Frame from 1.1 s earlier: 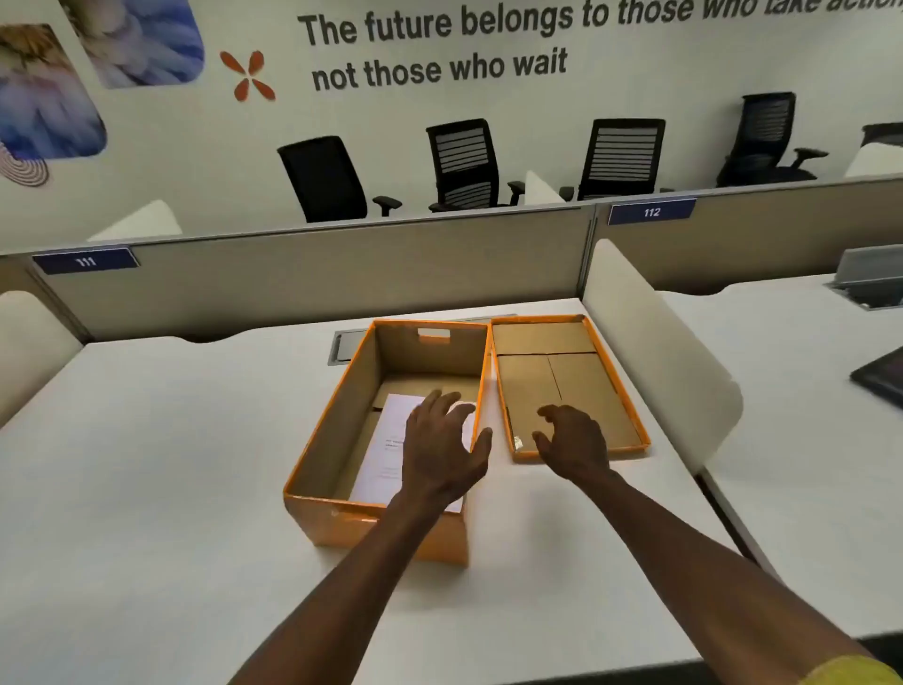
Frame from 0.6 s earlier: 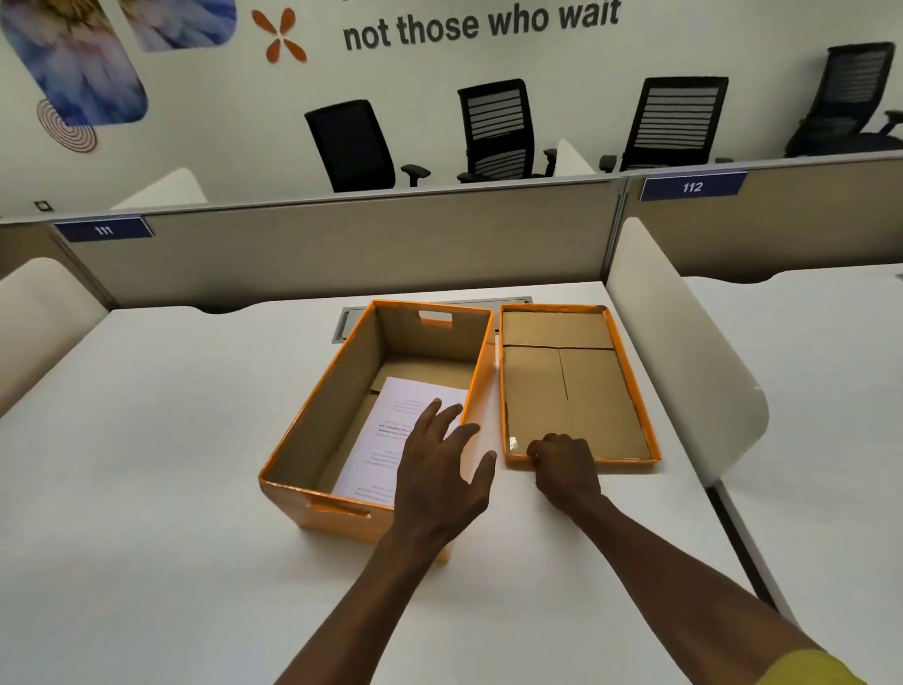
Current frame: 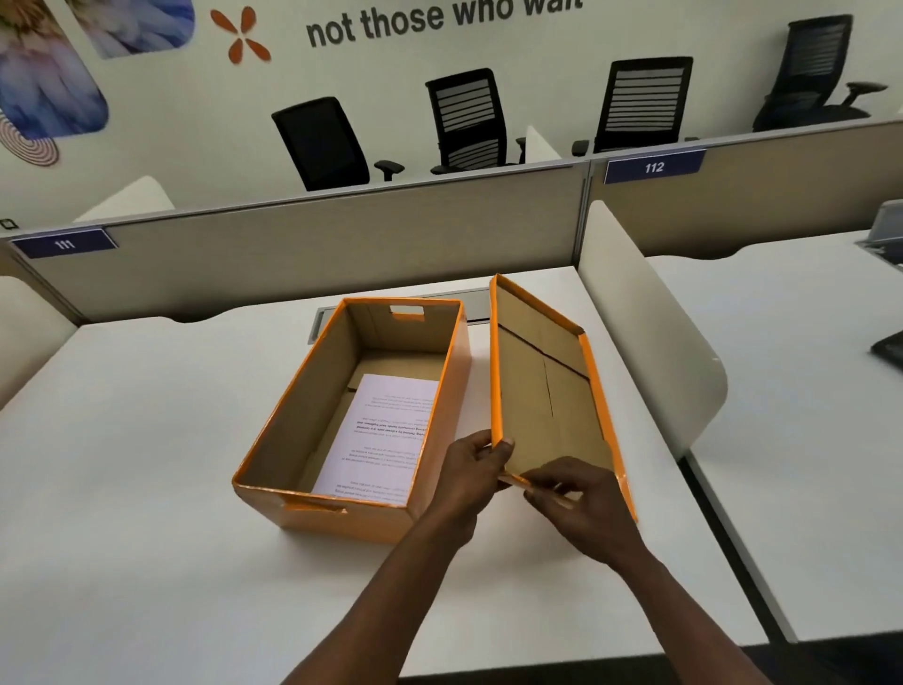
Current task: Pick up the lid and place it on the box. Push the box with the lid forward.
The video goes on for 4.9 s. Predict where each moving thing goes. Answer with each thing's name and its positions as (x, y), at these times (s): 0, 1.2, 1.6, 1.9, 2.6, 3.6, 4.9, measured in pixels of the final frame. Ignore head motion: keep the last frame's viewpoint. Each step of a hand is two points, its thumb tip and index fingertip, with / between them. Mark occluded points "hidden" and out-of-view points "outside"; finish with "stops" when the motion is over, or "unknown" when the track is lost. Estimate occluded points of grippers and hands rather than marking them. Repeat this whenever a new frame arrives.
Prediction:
glossy orange box lid: (553, 395) (411, 283) (324, 370) (333, 407) (340, 407) (393, 394) (403, 399)
orange cardboard box: (364, 417) (364, 417) (364, 417) (364, 417) (364, 417) (402, 435) (410, 428)
left hand: (506, 438)/(512, 438) (307, 438)/(303, 375) (232, 458)/(222, 411) (257, 466)/(235, 430) (266, 470)/(248, 432) (308, 363)/(316, 361) (325, 297)/(330, 314)
right hand: (533, 484)/(527, 469) (480, 407)/(537, 315) (406, 409)/(425, 373) (406, 435)/(433, 408) (415, 440)/(435, 414) (453, 343)/(467, 325) (450, 280)/(461, 282)

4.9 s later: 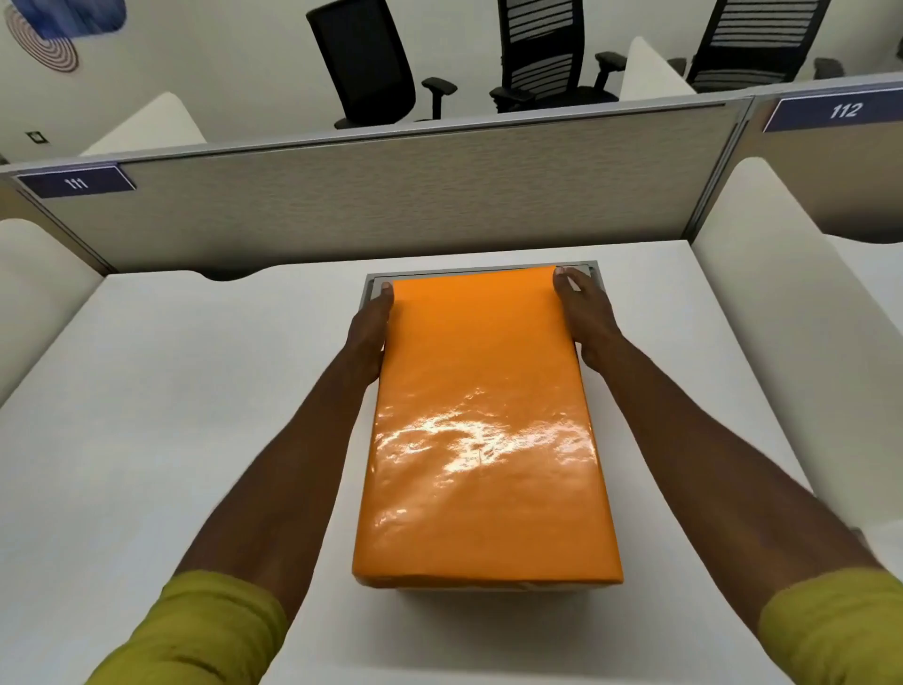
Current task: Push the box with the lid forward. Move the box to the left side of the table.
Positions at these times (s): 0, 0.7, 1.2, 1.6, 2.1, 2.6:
glossy orange box lid: (483, 421) (482, 422) (387, 421) (99, 366) outside outside
orange cardboard box: (485, 449) (472, 480) (320, 489) outside outside outside
left hand: (390, 284)/(392, 299) (351, 450)/(360, 428) (285, 518)/(255, 464) (17, 468)/(9, 427) outside outside
right hand: (557, 271)/(564, 269) (613, 445)/(589, 422) (500, 487)/(498, 446) (187, 396)/(231, 368) (28, 345)/(72, 325) outside/(32, 347)

